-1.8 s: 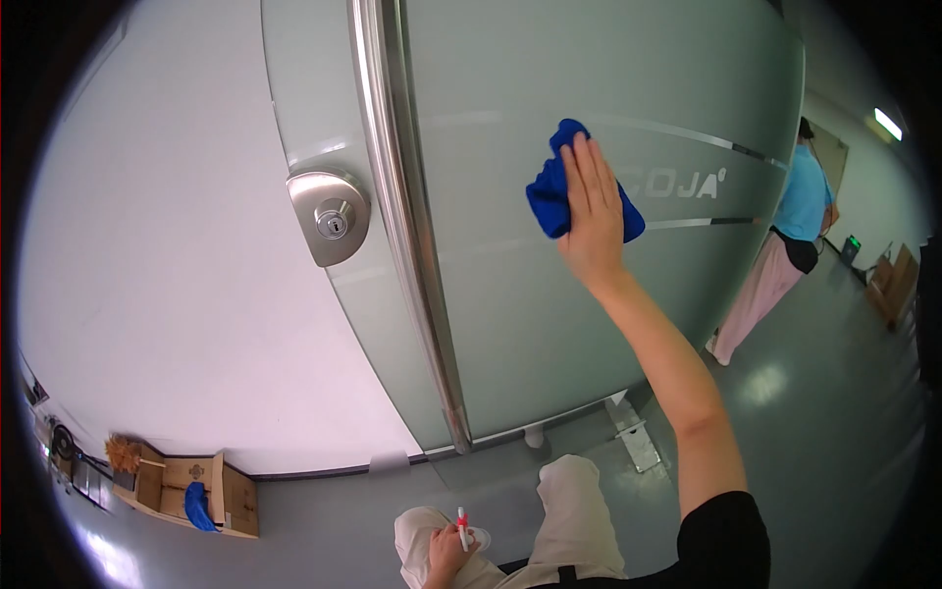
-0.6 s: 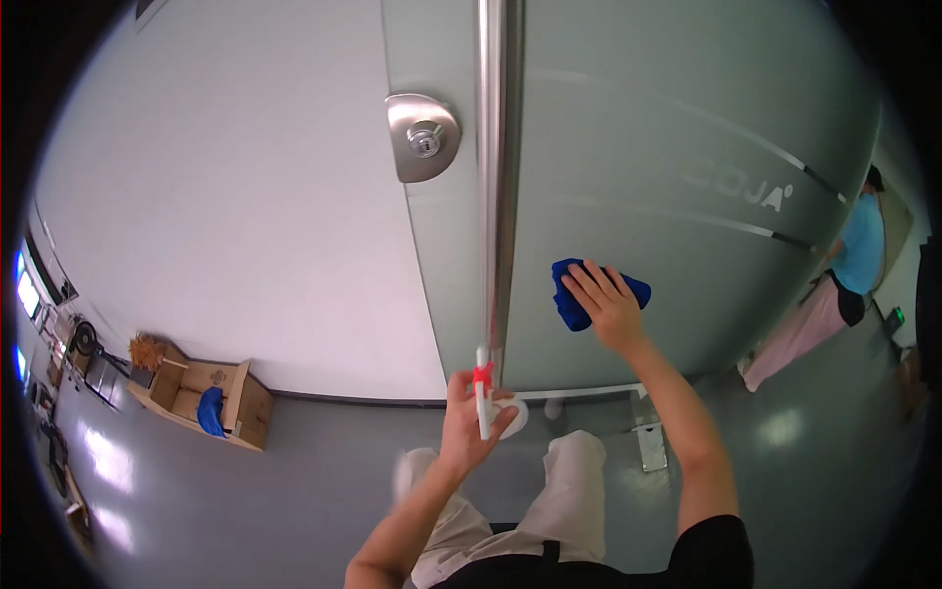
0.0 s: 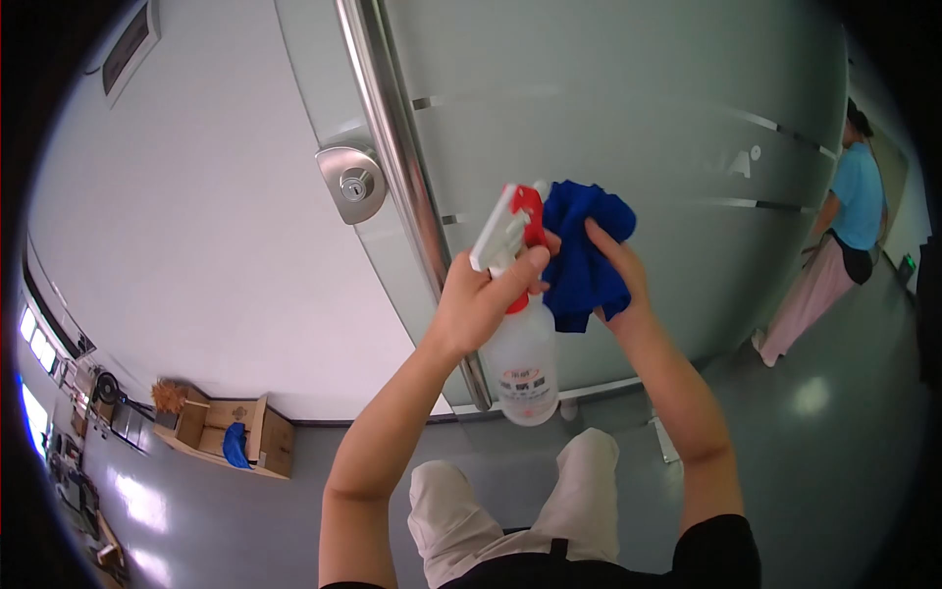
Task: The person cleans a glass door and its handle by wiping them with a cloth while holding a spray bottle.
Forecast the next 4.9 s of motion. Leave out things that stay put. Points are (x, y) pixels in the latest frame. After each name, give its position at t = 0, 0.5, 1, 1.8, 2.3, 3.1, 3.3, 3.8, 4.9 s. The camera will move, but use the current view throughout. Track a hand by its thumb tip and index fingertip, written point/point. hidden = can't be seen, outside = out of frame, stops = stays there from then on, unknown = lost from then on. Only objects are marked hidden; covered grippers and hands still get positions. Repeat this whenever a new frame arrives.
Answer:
blue cleaning cloth: (583, 253) (565, 270) (577, 98) (536, 163) (729, 132) (686, 116) (765, 178) (656, 173) outside
white spray bottle with red trigger: (520, 324) (502, 348) (465, 267) (482, 247) (484, 241) (494, 267) stops
left hand: (543, 248)/(550, 238) (530, 262)/(530, 277) (489, 243)/(486, 207) (483, 237)/(483, 213) (479, 227)/(475, 207) (485, 250)/(479, 229) (486, 255)/(479, 237) (486, 254)/(479, 244) (484, 264)/(485, 235)
right hand: (593, 221)/(571, 217) (574, 230)/(535, 239) (561, 113)/(556, 58) (527, 191)/(478, 163) (713, 130)/(725, 103) (679, 133)/(685, 85) (753, 164)/(769, 157) (646, 182)/(659, 141) outside

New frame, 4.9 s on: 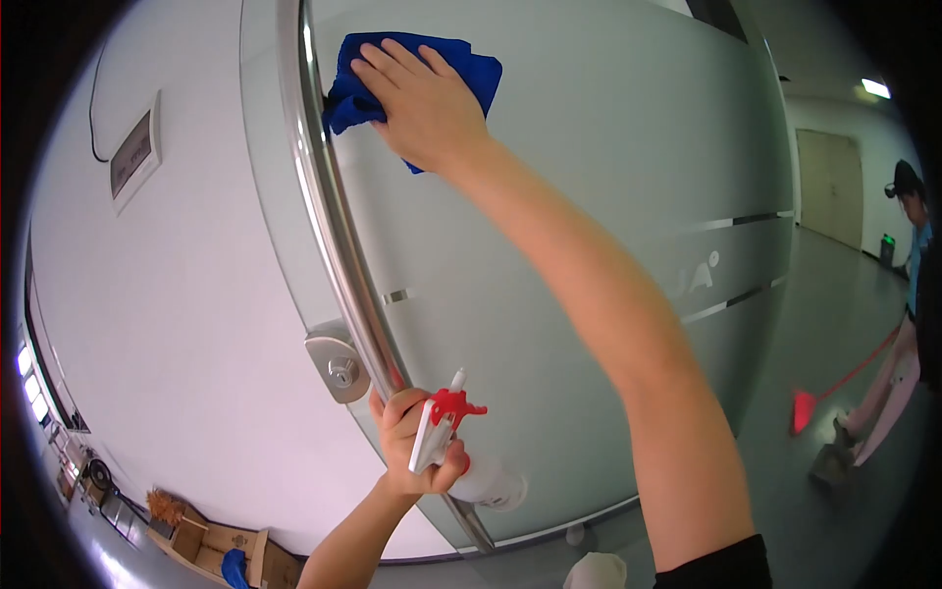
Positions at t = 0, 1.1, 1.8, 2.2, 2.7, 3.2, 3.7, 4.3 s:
blue cleaning cloth: (415, 88) (589, 72) (357, 204) (319, 228) (455, 328) (443, 258) (505, 393) (515, 454)
white spray bottle with red trigger: (465, 458) (468, 443) (451, 462) (447, 477) (443, 482) (458, 547) outside outside
left hand: (457, 449)/(455, 423) (458, 447)/(452, 426) (452, 454)/(451, 421) (455, 459)/(450, 433) (453, 459)/(448, 438) (463, 548)/(464, 525) outside/(406, 587) outside
right hand: (371, 115)/(363, 65) (551, 63)/(569, 26) (353, 229)/(307, 208) (334, 244)/(282, 241) (469, 355)/(424, 361) (452, 290)/(391, 246) (510, 405)/(467, 391) (512, 461)/(476, 455)

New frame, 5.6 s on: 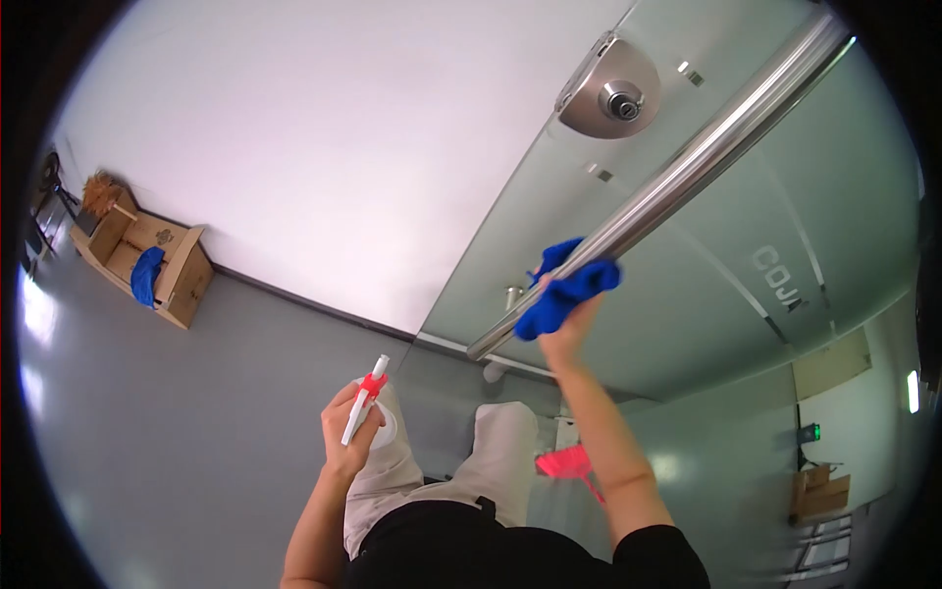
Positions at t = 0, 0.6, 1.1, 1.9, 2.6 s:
blue cleaning cloth: (568, 289) (598, 284) (545, 306) (656, 162) hidden
left hand: (374, 412)/(377, 415) (369, 414)/(372, 414) (372, 428)/(374, 434) (376, 419)/(380, 423) (388, 404)/(389, 379)
right hand: (560, 270)/(580, 247) (551, 275)/(560, 243) (511, 282)/(539, 269) (619, 164)/(694, 113) unknown

